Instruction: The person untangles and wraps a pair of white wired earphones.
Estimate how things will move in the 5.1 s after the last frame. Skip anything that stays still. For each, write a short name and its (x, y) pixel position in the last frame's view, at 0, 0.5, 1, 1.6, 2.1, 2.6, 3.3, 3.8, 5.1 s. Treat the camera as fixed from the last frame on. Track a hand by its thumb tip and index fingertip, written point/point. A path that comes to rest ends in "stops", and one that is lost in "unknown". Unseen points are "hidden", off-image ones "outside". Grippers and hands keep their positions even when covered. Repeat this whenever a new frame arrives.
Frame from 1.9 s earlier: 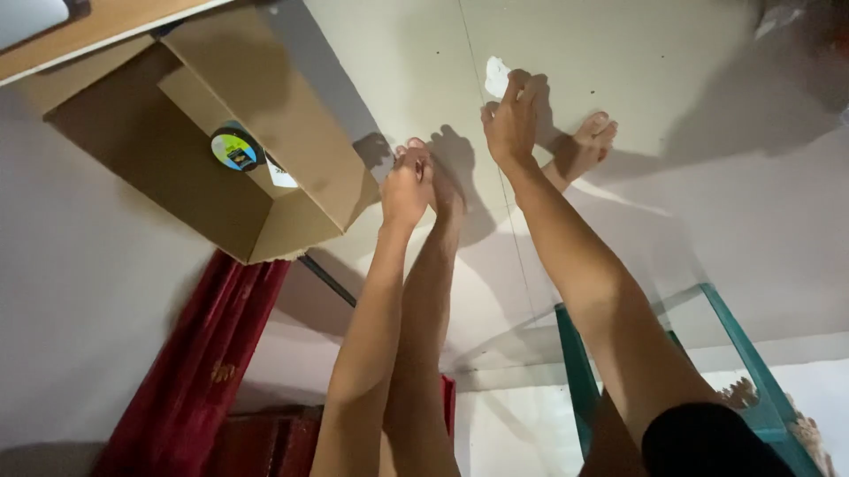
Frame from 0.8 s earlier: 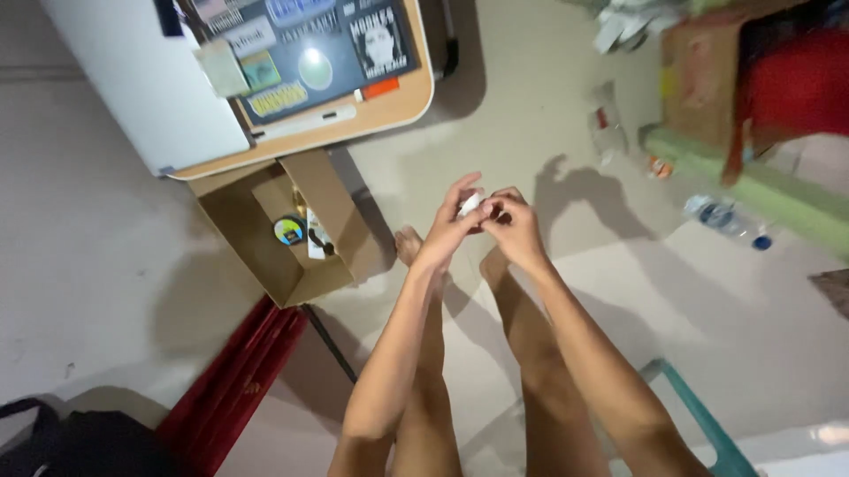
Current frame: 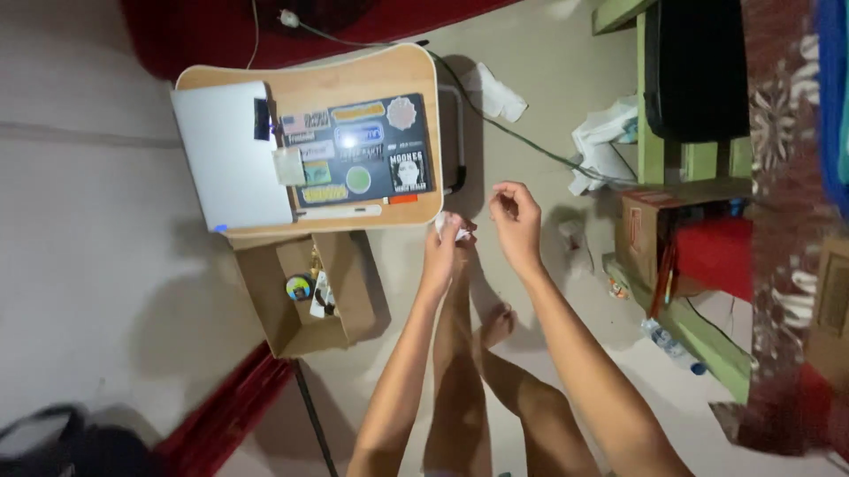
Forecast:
small crumpled white tissue: (451, 227) (435, 128) (475, 87) (463, 109) (434, 65) (348, 43) hidden hidden hidden
large crumpled white tissue: (495, 94) (495, 94) (495, 94) (478, 89) (464, 20) (390, 7) outside outside outside
left hand: (453, 220)/(462, 227) (452, 124)/(451, 127) (485, 85)/(480, 84) (473, 111)/(473, 108) (445, 55)/(449, 56) (386, 19)/(399, 24) outside outside outside
right hand: (493, 203)/(496, 194) (491, 117)/(495, 107) (498, 104)/(508, 89) (492, 97)/(496, 97) (471, 51)/(475, 49) (429, 2)/outside outside outside outside

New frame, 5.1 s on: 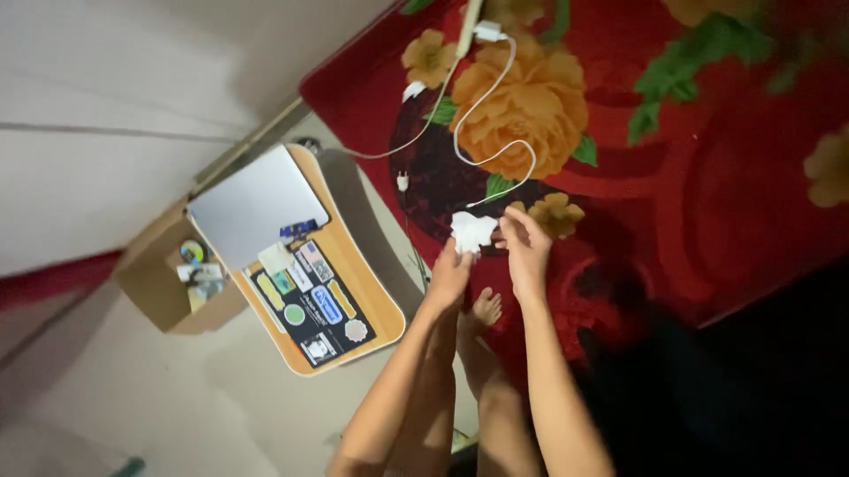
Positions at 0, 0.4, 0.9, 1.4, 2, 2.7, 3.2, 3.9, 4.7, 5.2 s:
large crumpled white tissue: (472, 231) (400, 159) (394, 125) (390, 149) (350, 188) (307, 290) (215, 397) outside outside outside
small crumpled white tissue: (413, 90) (413, 90) (413, 90) (408, 118) (348, 197) hidden hidden hidden hidden hidden
left hand: (467, 253)/(463, 240) (405, 177)/(399, 167) (391, 139)/(382, 131) (392, 166)/(387, 164) (357, 195)/(365, 193) (327, 297)/(321, 298) (228, 399)/(220, 415) outside outside outside
right hand: (504, 223)/(504, 210) (443, 149)/(445, 139) (422, 104)/(424, 95) (416, 121)/(416, 116) (353, 198)/(345, 180) (309, 304)/(306, 300) (229, 409)/(220, 395) outside outside outside

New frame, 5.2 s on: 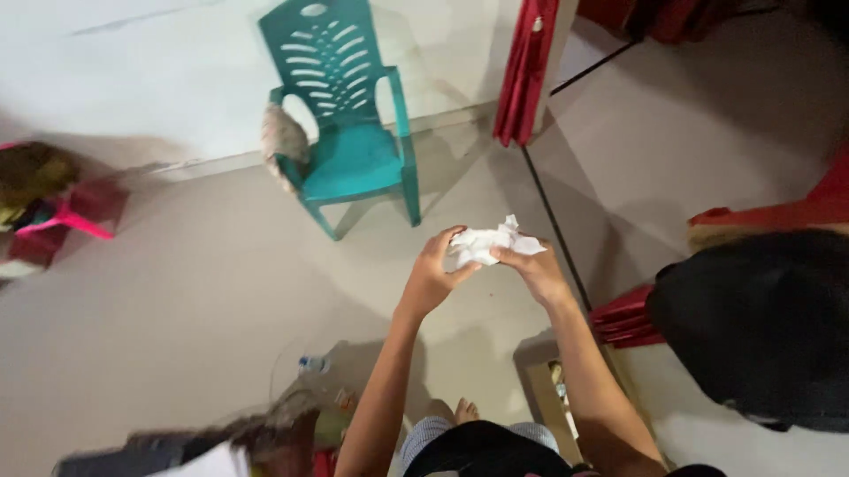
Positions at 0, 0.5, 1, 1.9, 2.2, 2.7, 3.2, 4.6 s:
large crumpled white tissue: (492, 244) (590, 103) (708, 48) outside outside outside outside hidden
left hand: (479, 268)/(463, 230) (570, 120)/(567, 93) (677, 42)/(685, 32) outside outside outside outside unknown
right hand: (494, 252)/(494, 241) (590, 109)/(591, 107) (707, 61)/(729, 64) outside outside outside outside unknown

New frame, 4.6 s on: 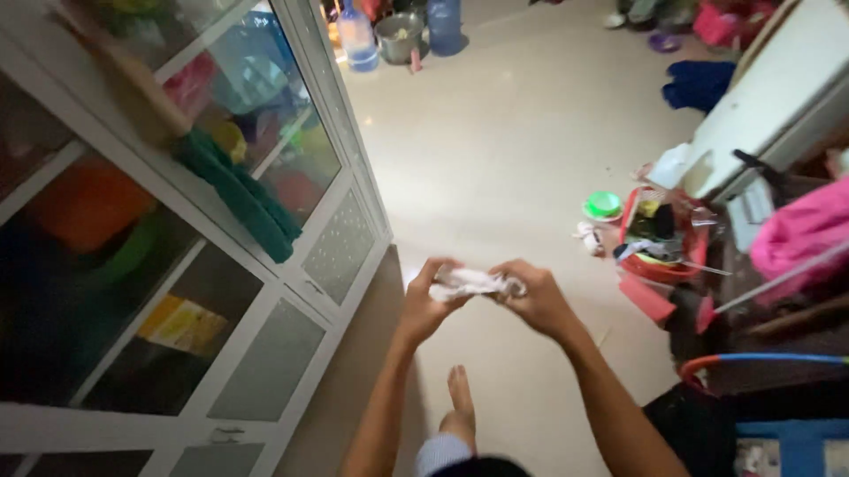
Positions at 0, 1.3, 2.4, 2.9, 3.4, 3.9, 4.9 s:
large crumpled white tissue: (475, 282) outside outside outside outside outside outside
left hand: (471, 294)/(457, 267) outside outside outside outside outside outside
right hand: (488, 295)/(491, 272) outside outside outside outside outside outside

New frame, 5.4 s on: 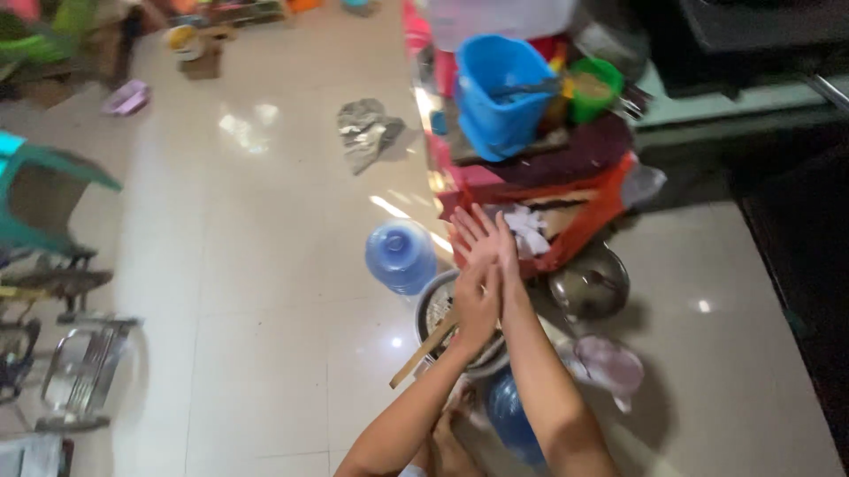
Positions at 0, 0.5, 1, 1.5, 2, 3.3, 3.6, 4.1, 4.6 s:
left hand: (500, 270)/(492, 248) (207, 409)/(239, 410) outside outside outside outside outside outside outside
right hand: (502, 215)/(469, 205) (175, 384)/(168, 390) outside outside outside outside outside outside outside

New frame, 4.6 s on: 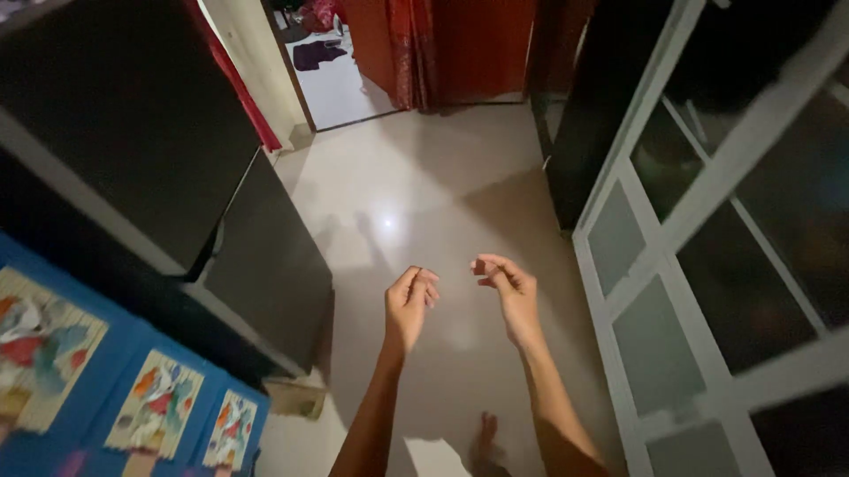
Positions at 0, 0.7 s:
left hand: (424, 275)/(437, 283) (421, 112)/(429, 121)
right hand: (491, 264)/(478, 260) (468, 101)/(461, 99)

